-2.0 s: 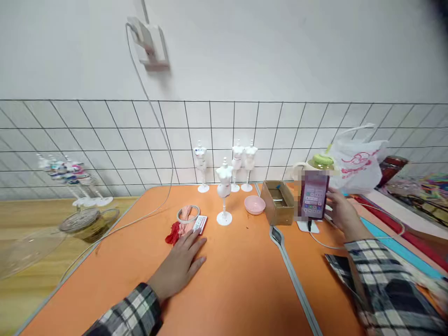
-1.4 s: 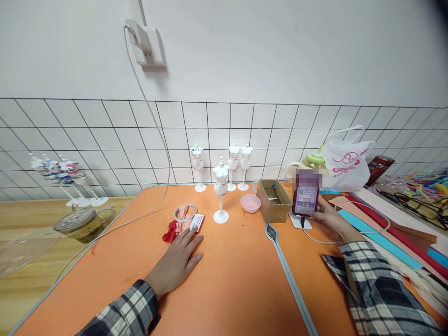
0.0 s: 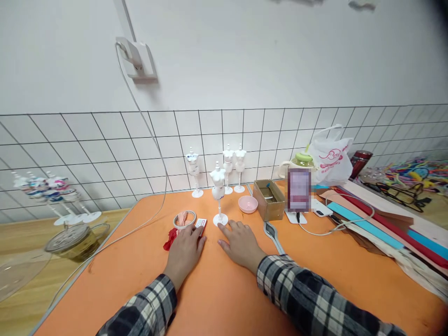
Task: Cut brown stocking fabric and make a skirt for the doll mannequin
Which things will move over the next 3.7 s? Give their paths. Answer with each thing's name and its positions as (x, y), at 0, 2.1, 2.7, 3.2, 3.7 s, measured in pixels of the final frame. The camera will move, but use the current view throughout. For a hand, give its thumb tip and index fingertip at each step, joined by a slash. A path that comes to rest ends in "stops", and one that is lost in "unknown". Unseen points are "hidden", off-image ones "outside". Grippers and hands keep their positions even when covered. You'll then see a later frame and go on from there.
white tape roll: (184, 219) (184, 219) (184, 228) (166, 228) (186, 236)
red fabric scrap: (170, 240) (170, 240) (177, 250) (166, 242) (180, 254)
pink fabric scrap: (182, 222) (182, 222) (186, 240) (190, 240) (193, 245)
left hand: (204, 236)/(203, 228) (199, 270)/(204, 256) (178, 251)/(183, 236) (165, 240)/(164, 240) (179, 253)/(184, 247)

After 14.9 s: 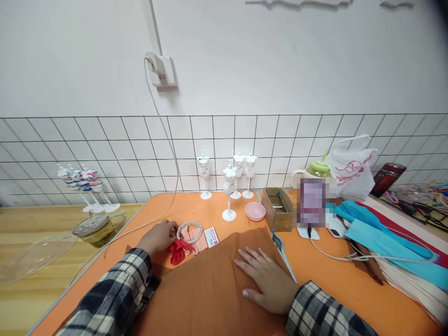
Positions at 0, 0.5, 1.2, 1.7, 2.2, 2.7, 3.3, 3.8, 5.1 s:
small metal scissors: (175, 230) (169, 230) (170, 230) (156, 218) (161, 219) (166, 220) (145, 222) (187, 246) (178, 279)
white tape roll: (190, 232) (190, 232) (189, 227) (188, 230) (186, 228) (186, 225) (171, 219) (205, 235) (185, 237)
red and white needle packet: (211, 237) (211, 237) hidden hidden (206, 228) (199, 218) (185, 234) (190, 233) (190, 233)
red fabric scrap: (180, 250) (180, 250) (184, 241) (174, 243) stops
pink fabric scrap: (198, 242) (198, 242) (190, 237) (182, 233) (204, 235) stops
left hand: (175, 235)/(177, 234) (166, 229)/(171, 223) (180, 240)/(174, 237) (173, 230)/(166, 217) (187, 240)/(189, 239) (181, 229)/(182, 220) (167, 223)/(163, 214) (201, 248)/(205, 247) (186, 275)/(197, 275)
right hand: (244, 295)/(234, 263) (246, 291)/(237, 259) (197, 237)/(193, 231) (195, 243)/(190, 240) (210, 236)/(209, 223) (203, 224)/(197, 213) (197, 240)/(184, 229) (222, 245)/(209, 241) (195, 250)/(185, 239)

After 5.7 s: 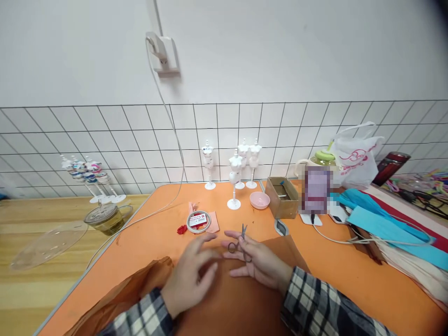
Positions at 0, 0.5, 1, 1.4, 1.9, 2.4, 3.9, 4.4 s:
brown stocking fabric: (217, 301) (202, 278) (209, 280) (225, 267) (212, 276) (205, 273) (200, 274) (193, 278)
small metal scissors: (239, 245) (251, 252) (245, 242) (273, 218) (256, 237) (258, 244) (257, 241) (256, 254)
right hand: (237, 238)/(226, 238) (248, 256)/(245, 268) (245, 241)/(246, 254) (269, 215)/(263, 223) (262, 247)/(251, 236) (253, 257)/(247, 254) (256, 251)/(247, 240) (255, 269)/(249, 264)

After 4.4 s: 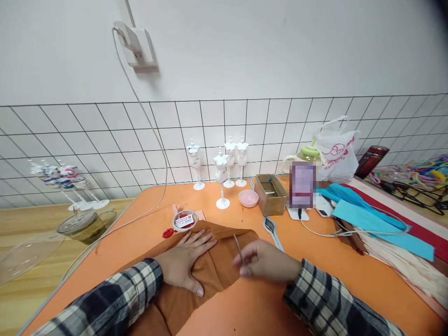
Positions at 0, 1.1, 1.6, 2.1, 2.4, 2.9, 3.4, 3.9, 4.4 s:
brown stocking fabric: (178, 285) (180, 261) (174, 261) (169, 254) (164, 250) (162, 251) (163, 250) (163, 249) (168, 247)
small metal scissors: (241, 256) (249, 238) (244, 236) (254, 227) (252, 229) (250, 241) (212, 295) (223, 283) (223, 281)
right hand: (239, 271)/(234, 266) (245, 240)/(248, 227) (239, 240)/(243, 224) (251, 225)/(245, 224) (248, 227)/(243, 226) (244, 234)/(239, 233) (203, 308)/(200, 288) (214, 294)/(210, 291) (214, 296)/(210, 290)

